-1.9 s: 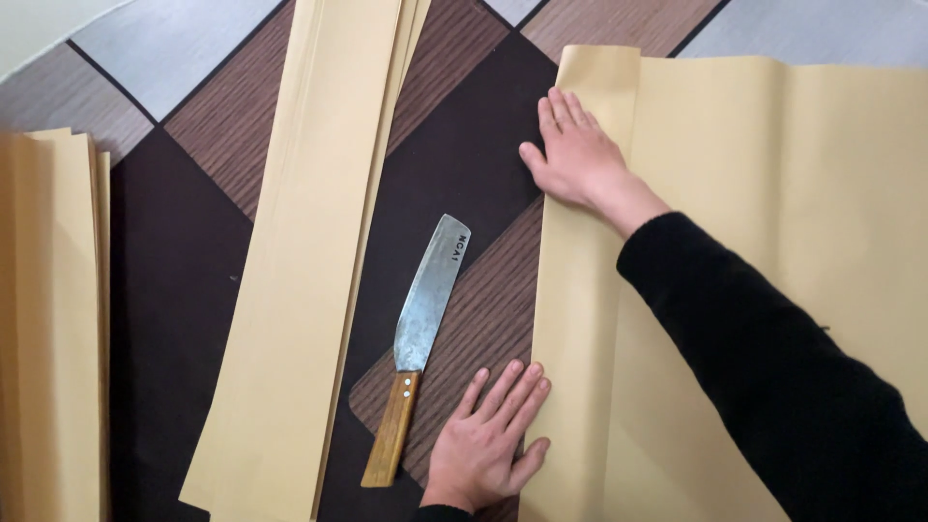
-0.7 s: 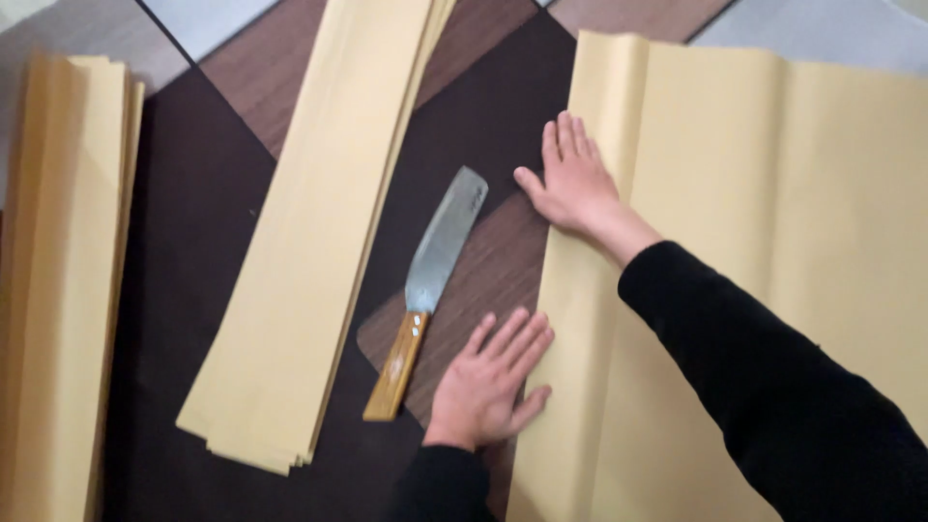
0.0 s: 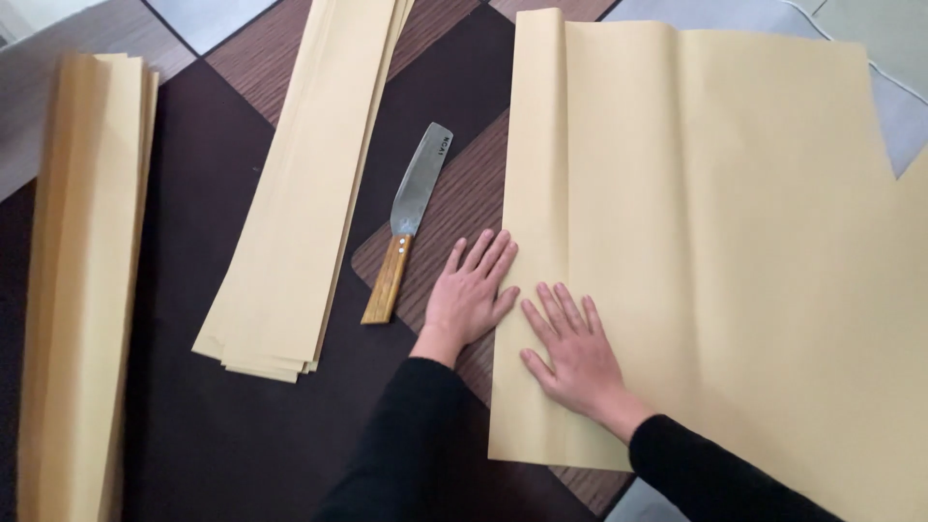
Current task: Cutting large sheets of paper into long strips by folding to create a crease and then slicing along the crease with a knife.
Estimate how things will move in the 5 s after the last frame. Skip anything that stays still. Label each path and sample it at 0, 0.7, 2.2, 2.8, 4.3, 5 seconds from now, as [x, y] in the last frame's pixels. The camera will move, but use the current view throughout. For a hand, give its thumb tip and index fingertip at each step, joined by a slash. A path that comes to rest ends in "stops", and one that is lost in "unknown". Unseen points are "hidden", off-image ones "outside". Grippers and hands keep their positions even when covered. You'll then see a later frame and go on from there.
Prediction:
knife with wooden handle: [407, 220] [407, 220] [393, 433] outside [428, 490] [429, 486]
left hand: [517, 293]/[516, 245] [460, 350]/[470, 315] [389, 486]/[370, 460] outside outside/[408, 509] outside/[410, 504]
right hand: [521, 355]/[522, 302] [483, 315]/[472, 276] [454, 334]/[462, 273] stops

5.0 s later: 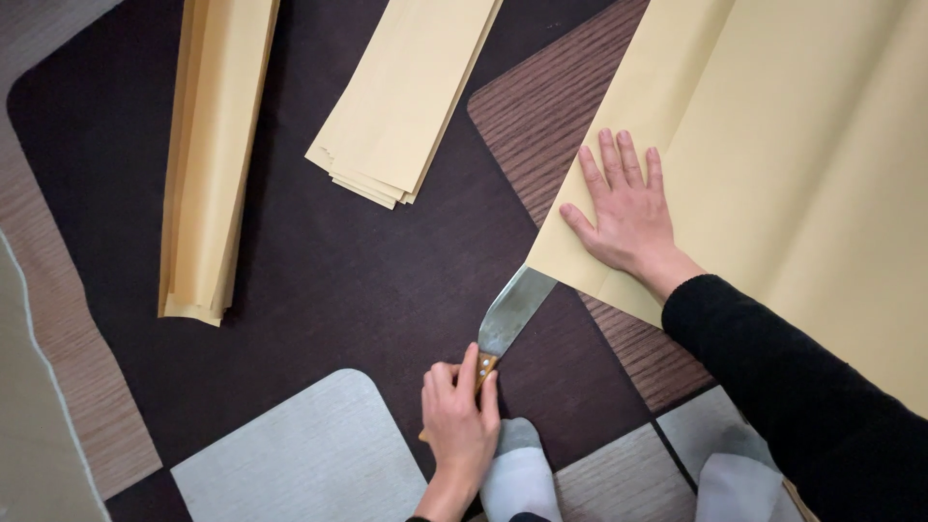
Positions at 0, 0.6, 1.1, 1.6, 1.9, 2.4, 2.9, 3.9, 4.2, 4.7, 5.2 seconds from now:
knife with wooden handle: [497, 334] [492, 335] [497, 313] [501, 296] [505, 281] [511, 252] [517, 236] [515, 243] [511, 254] [517, 249] [523, 225]
left hand: [491, 375]/[473, 346] [484, 378]/[468, 349] [489, 355]/[473, 327] [492, 337]/[478, 308] [494, 323]/[481, 294] [499, 295]/[487, 268] [507, 281]/[494, 246] [559, 295]/[559, 260] [501, 293]/[483, 267] [506, 288]/[490, 262] [510, 264]/[497, 239]
right hand: [560, 205]/[580, 145] [562, 207]/[581, 145] [562, 206]/[582, 145] [563, 207]/[592, 141] [563, 208]/[594, 141] [563, 209]/[596, 139] [565, 208]/[595, 141] [615, 89]/[645, 31] [615, 91]/[645, 34] [616, 89]/[645, 34] [625, 85]/[645, 34]

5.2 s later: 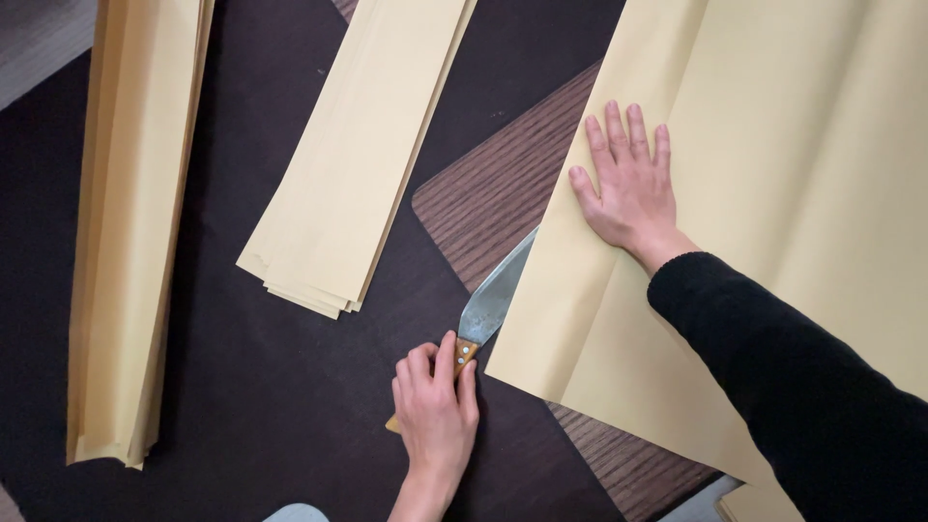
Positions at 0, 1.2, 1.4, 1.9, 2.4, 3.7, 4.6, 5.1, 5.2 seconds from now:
knife with wooden handle: [478, 319] [495, 259] [498, 250] [505, 226] [511, 206] [508, 213] [519, 207] [528, 176] [531, 171]
left hand: [468, 362]/[452, 336] [480, 302]/[467, 274] [487, 295]/[468, 266] [493, 271]/[476, 241] [515, 253]/[499, 209] [503, 255]/[465, 217] [506, 254]/[486, 228] [514, 223]/[494, 197] [515, 218]/[496, 193]
right hand: [572, 168]/[588, 114] [575, 172]/[600, 112] [572, 175]/[599, 117] [571, 177]/[600, 117] [571, 180]/[600, 119] [604, 75]/[624, 21] [619, 72]/[637, 13] stops

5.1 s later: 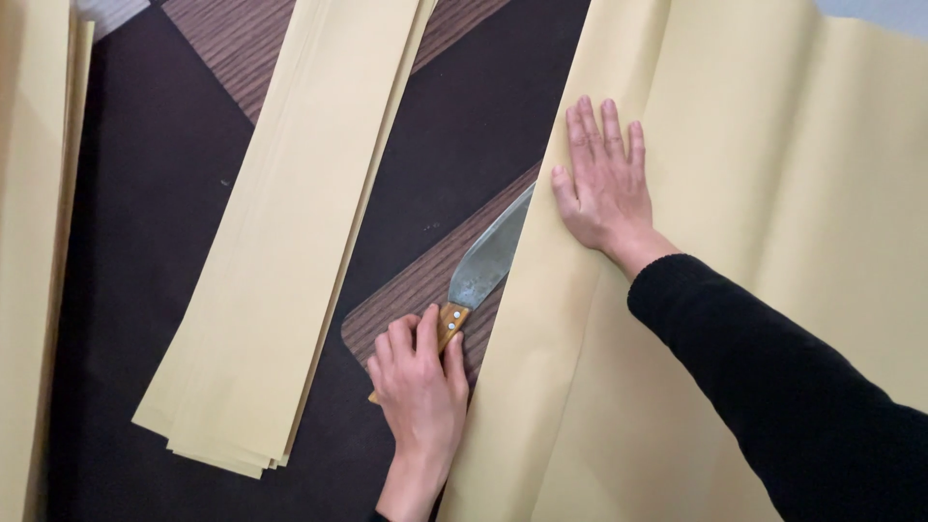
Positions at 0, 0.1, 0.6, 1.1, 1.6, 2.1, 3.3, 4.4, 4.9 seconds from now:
knife with wooden handle: [468, 284] [472, 279] [480, 249] [490, 215] [501, 211] [508, 180] [526, 135] [537, 68] [543, 42]
left hand: [457, 337]/[433, 308] [458, 331]/[435, 304] [467, 307]/[444, 279] [475, 275]/[453, 246] [485, 276]/[462, 247] [490, 247]/[466, 217] [504, 205]/[481, 176] [515, 139]/[495, 110] [520, 112]/[502, 83]
right hand: [555, 168]/[571, 105] [554, 168]/[572, 105] [557, 175]/[571, 112] [557, 179]/[571, 113] [551, 182]/[571, 115] [547, 183]/[569, 116] [545, 188]/[566, 123] stops

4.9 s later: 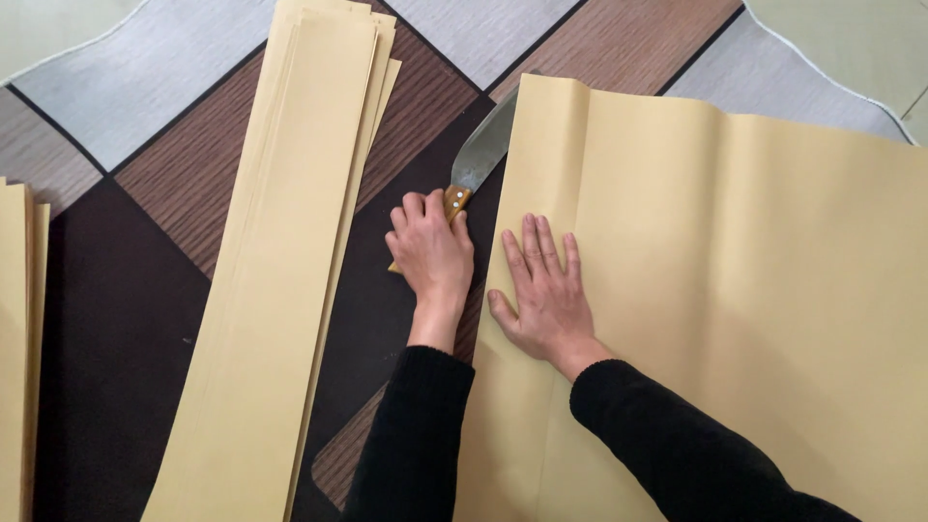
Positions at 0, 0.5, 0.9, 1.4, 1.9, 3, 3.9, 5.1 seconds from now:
knife with wooden handle: [471, 168] [446, 193] [392, 391] [374, 484] [374, 484] [374, 484] [374, 484] [332, 495]
long tan paper strip: hidden [522, 342] [522, 342] [514, 363] [481, 386] outside outside outside
left hand: [463, 220]/[442, 198] [452, 240]/[423, 220] [399, 426]/[366, 410] outside outside outside outside outside
right hand: [491, 295]/[504, 233] [494, 293]/[507, 233] [500, 283]/[518, 283] [537, 431]/[511, 369] [557, 458]/[561, 412] [397, 466]/[403, 440] outside outside/[581, 489]

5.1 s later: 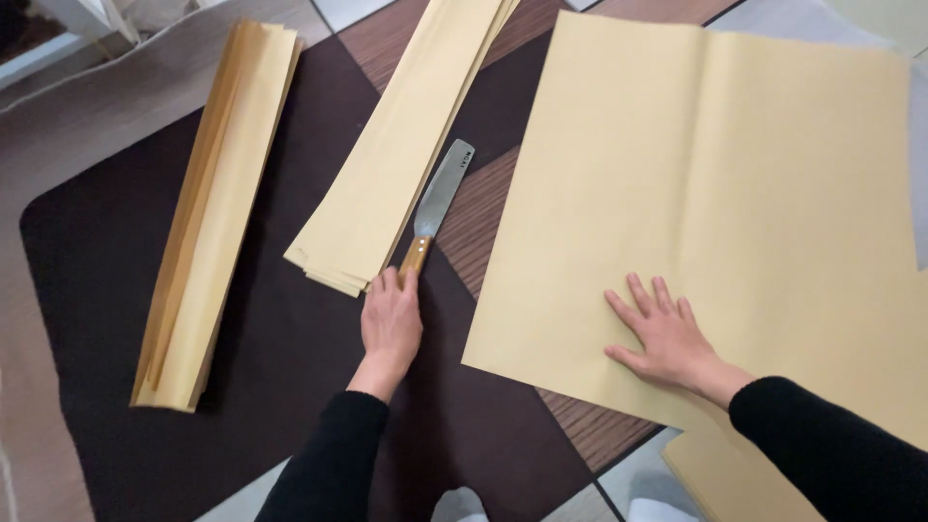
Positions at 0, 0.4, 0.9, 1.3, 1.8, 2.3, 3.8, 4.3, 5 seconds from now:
large tan paper sheet: [693, 220] [693, 220] [698, 233] [712, 248] [706, 265] [713, 287] [711, 293] [710, 294] [714, 276]
left hand: [407, 303]/[409, 273] [477, 324]/[454, 289] [506, 347]/[505, 294] [542, 353]/[549, 313] [526, 369]/[537, 321] [531, 384]/[545, 333] stops
right hand: [606, 349]/[607, 294] [596, 348]/[595, 293] [577, 323]/[583, 296] [548, 308]/[563, 315] [574, 314]/[583, 320] [582, 321]/[598, 324] [585, 321]/[598, 326] [586, 321]/[597, 326] [577, 323]/[598, 331]

